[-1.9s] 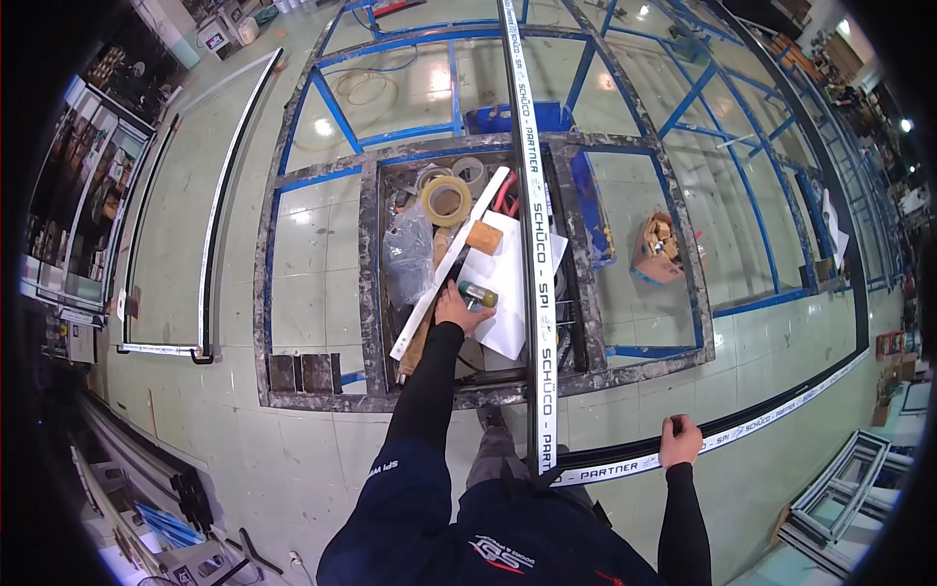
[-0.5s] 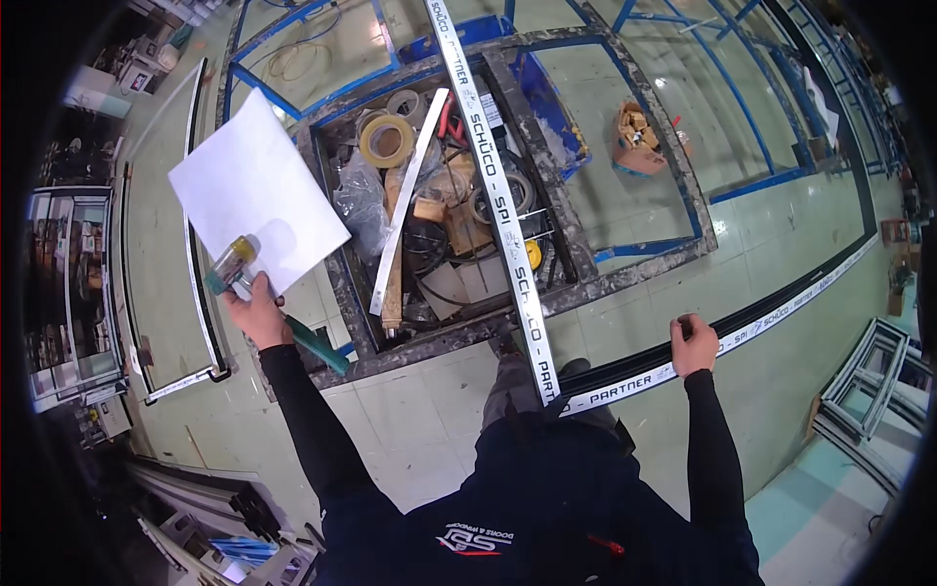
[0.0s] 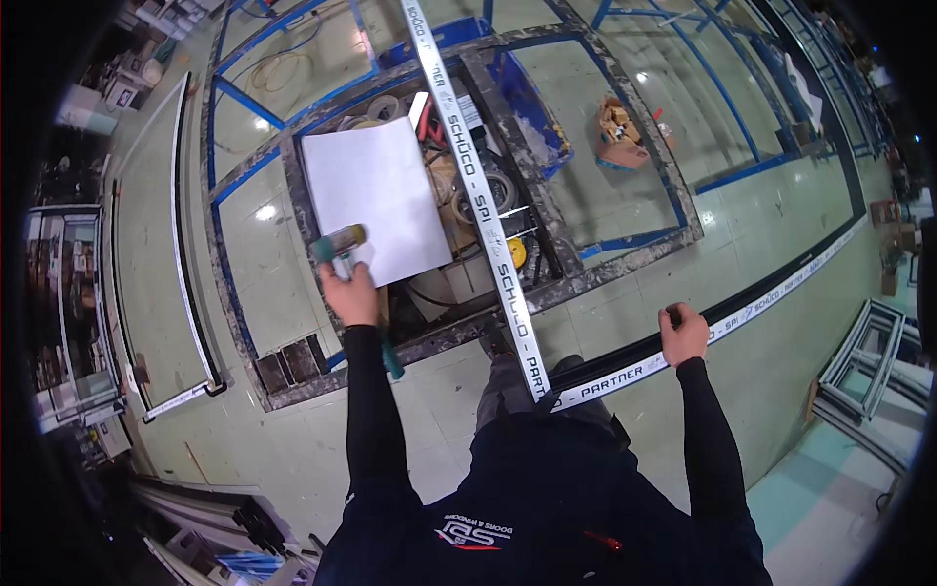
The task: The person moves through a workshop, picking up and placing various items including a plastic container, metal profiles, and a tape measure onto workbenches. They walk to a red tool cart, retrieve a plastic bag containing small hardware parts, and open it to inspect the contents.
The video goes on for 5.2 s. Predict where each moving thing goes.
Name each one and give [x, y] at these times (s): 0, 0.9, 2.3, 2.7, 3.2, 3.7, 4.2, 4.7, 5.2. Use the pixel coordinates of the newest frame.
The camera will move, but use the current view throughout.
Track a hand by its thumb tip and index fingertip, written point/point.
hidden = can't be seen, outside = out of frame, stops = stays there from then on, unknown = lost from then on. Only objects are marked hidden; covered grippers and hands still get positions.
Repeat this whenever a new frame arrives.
green-handled mallet: [344, 256] [427, 223] hidden hidden hidden hidden hidden hidden hidden
white paper sheet: [375, 198] [410, 188] [410, 188] [410, 188] [410, 188] [410, 188] hidden hidden hidden
left hand: [361, 261]/[333, 246] [427, 426]/[428, 420] [258, 463]/[265, 462] [220, 391]/[223, 394] [156, 171]/[160, 172] [194, 84]/[200, 85] [213, 36]/[217, 37] [167, 95]/[165, 99] [190, 35]/[190, 40]
right hand: [666, 314]/[671, 315] [663, 292]/[670, 291] [226, 394]/[228, 388] [196, 255]/[206, 253] [233, 215]/[240, 224] [184, 92]/[189, 98] [174, 162]/[176, 169] [222, 39]/[225, 44] [225, 10]/[228, 13]

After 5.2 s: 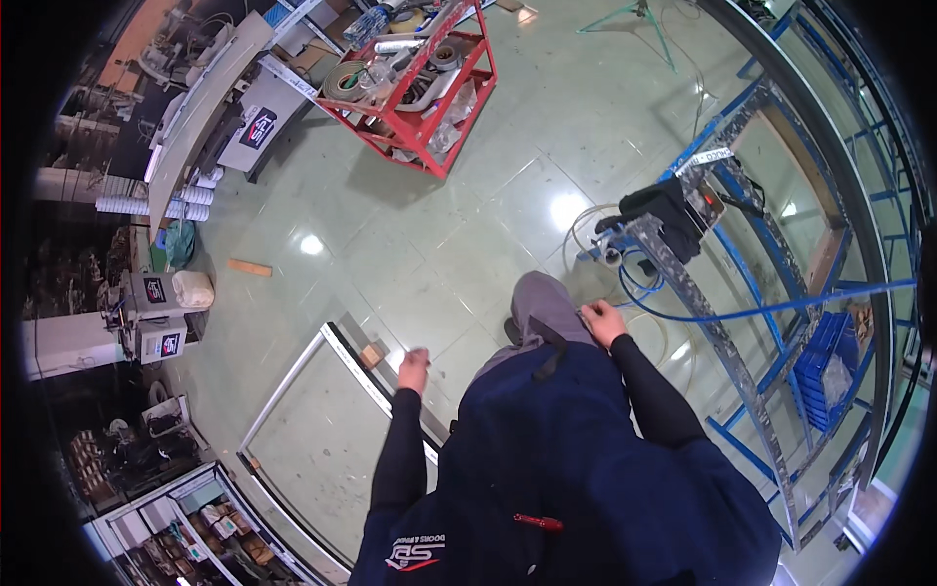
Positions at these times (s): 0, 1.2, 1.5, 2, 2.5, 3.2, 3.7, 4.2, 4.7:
clear plastic bag of hardware: [451, 129] [451, 129] [451, 129] [451, 129] [451, 129] [453, 115] [444, 118] [456, 109] [455, 102]
left hand: [426, 351]/[425, 355] [401, 240]/[394, 251] [466, 182]/[465, 180] [473, 184]/[471, 187] [473, 179]/[473, 176] [471, 180]/[470, 177] [471, 181]/[471, 179] [472, 183]/[471, 180] [476, 187]/[475, 185]
right hand: [582, 309]/[587, 311] [489, 217]/[497, 226] [456, 135]/[465, 128] [416, 160]/[414, 161] [455, 118]/[452, 115] [433, 120]/[433, 117] [440, 137]/[438, 133] [432, 139]/[432, 136] [437, 160]/[438, 156]

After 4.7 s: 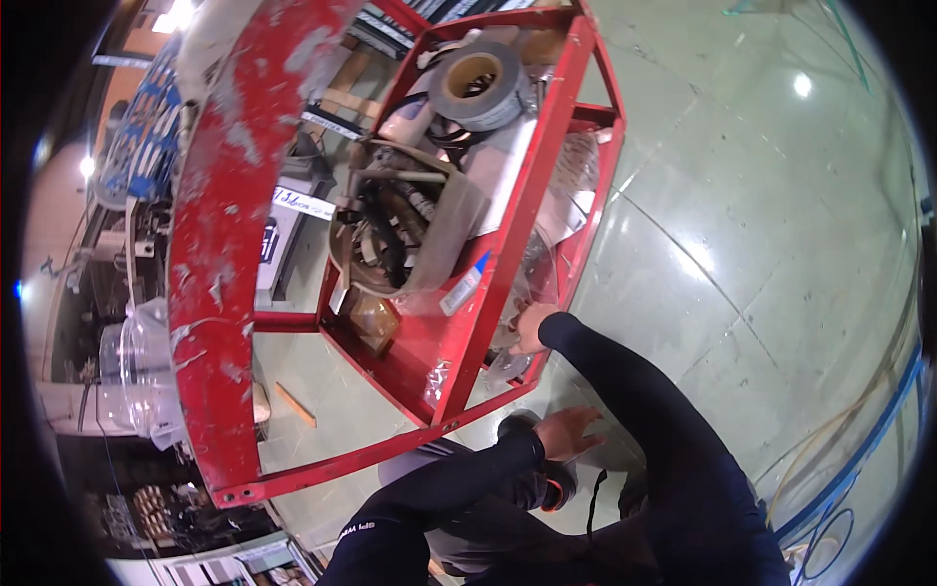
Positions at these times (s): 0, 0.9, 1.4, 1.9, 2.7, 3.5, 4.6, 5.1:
left hand: [601, 439]/[599, 417] [563, 565]/[555, 552] outside [545, 474]/[533, 425] outside/[600, 7] outside unknown
right hand: [516, 347]/[519, 326] [646, 331]/[658, 334] outside [874, 473]/[869, 471] unknown

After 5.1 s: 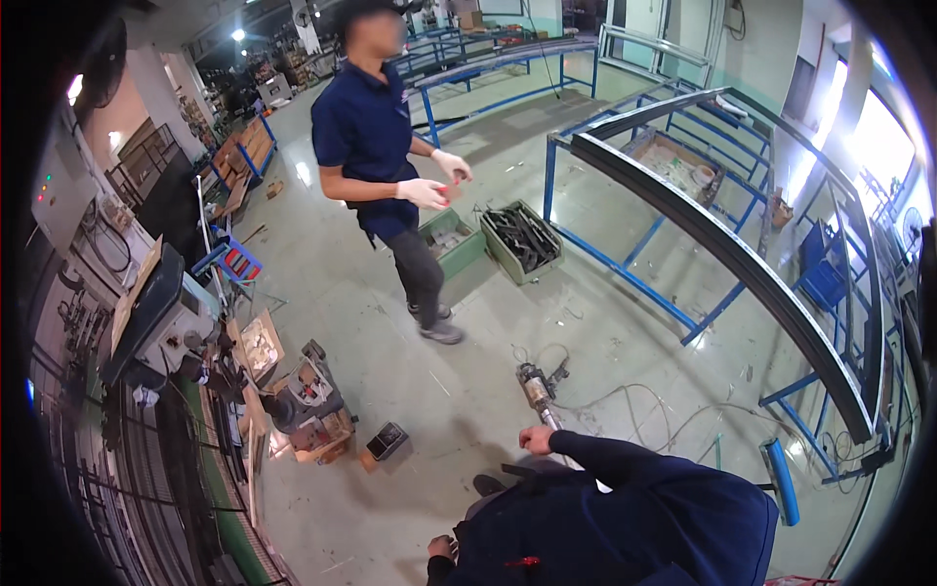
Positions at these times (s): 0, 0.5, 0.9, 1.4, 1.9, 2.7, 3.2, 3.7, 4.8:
left hand: [448, 532]/[450, 531] [362, 396]/[366, 404] [344, 343]/[342, 356] [318, 241]/[318, 247] [326, 188]/[325, 194] [349, 123]/[349, 127] [345, 127]/[343, 131] [346, 104]/[344, 107] [415, 76]/[414, 79]
right hand: [525, 443]/[521, 442] [509, 400]/[522, 402] [397, 243]/[404, 246] [413, 229]/[421, 234] [388, 156]/[394, 160] [384, 122]/[387, 126] [391, 72]/[399, 69] [393, 76]/[401, 73] [433, 63]/[441, 60]

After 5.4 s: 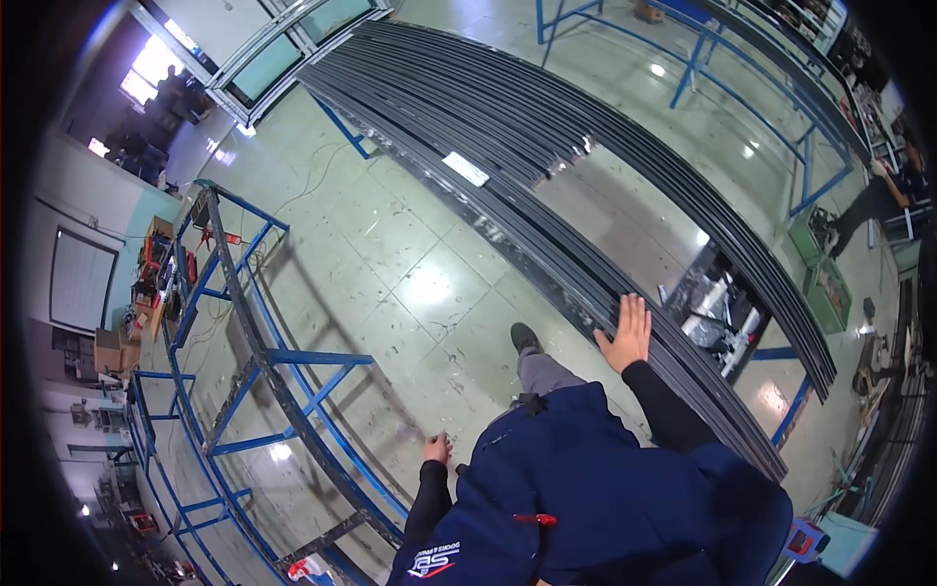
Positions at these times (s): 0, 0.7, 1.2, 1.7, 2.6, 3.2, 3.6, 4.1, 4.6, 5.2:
left hand: [445, 431]/[446, 435] [399, 327]/[401, 337] [335, 286]/[340, 300] [298, 202]/[301, 212] [253, 168]/[257, 175] [229, 173]/[232, 177] [227, 189]/[231, 196] [188, 233]/[192, 237] [187, 241]/[193, 244] [173, 295]/[178, 298]
right hand: [600, 333]/[628, 298] [500, 143]/[525, 120] [458, 116]/[482, 106] [385, 84]/[398, 81] [349, 62]/[369, 58] [270, 104]/[278, 100] [208, 145]/[210, 146] [189, 163]/[191, 169] [171, 190]/[173, 191] [153, 237]/[154, 239]

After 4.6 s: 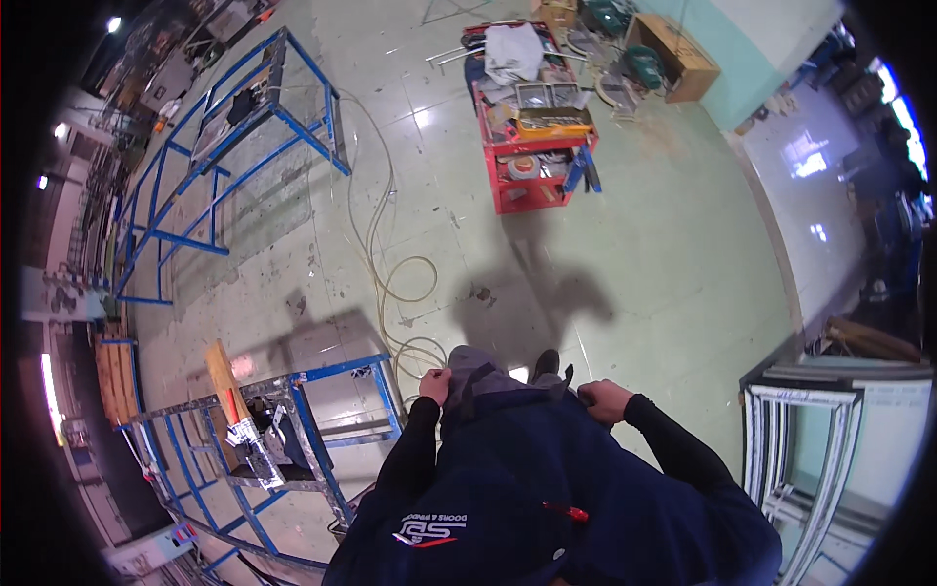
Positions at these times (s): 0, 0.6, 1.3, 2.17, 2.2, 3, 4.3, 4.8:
light grey cloth: [512, 53] [512, 53] [516, 53] outside outside [540, 76] hidden hidden
yellowish plastic bag: hidden hidden hidden hidden hidden [471, 99] [485, 127] [500, 135]
left hand: [446, 370]/[441, 374] [353, 281]/[351, 292] [346, 184]/[347, 192] [359, 114]/[358, 122] [355, 119]/[353, 126] [366, 177]/[362, 177] [435, 91]/[434, 96] [457, 98]/[457, 102]
right hand: [585, 411]/[585, 403] [488, 257]/[486, 251] [498, 77]/[529, 68] unknown

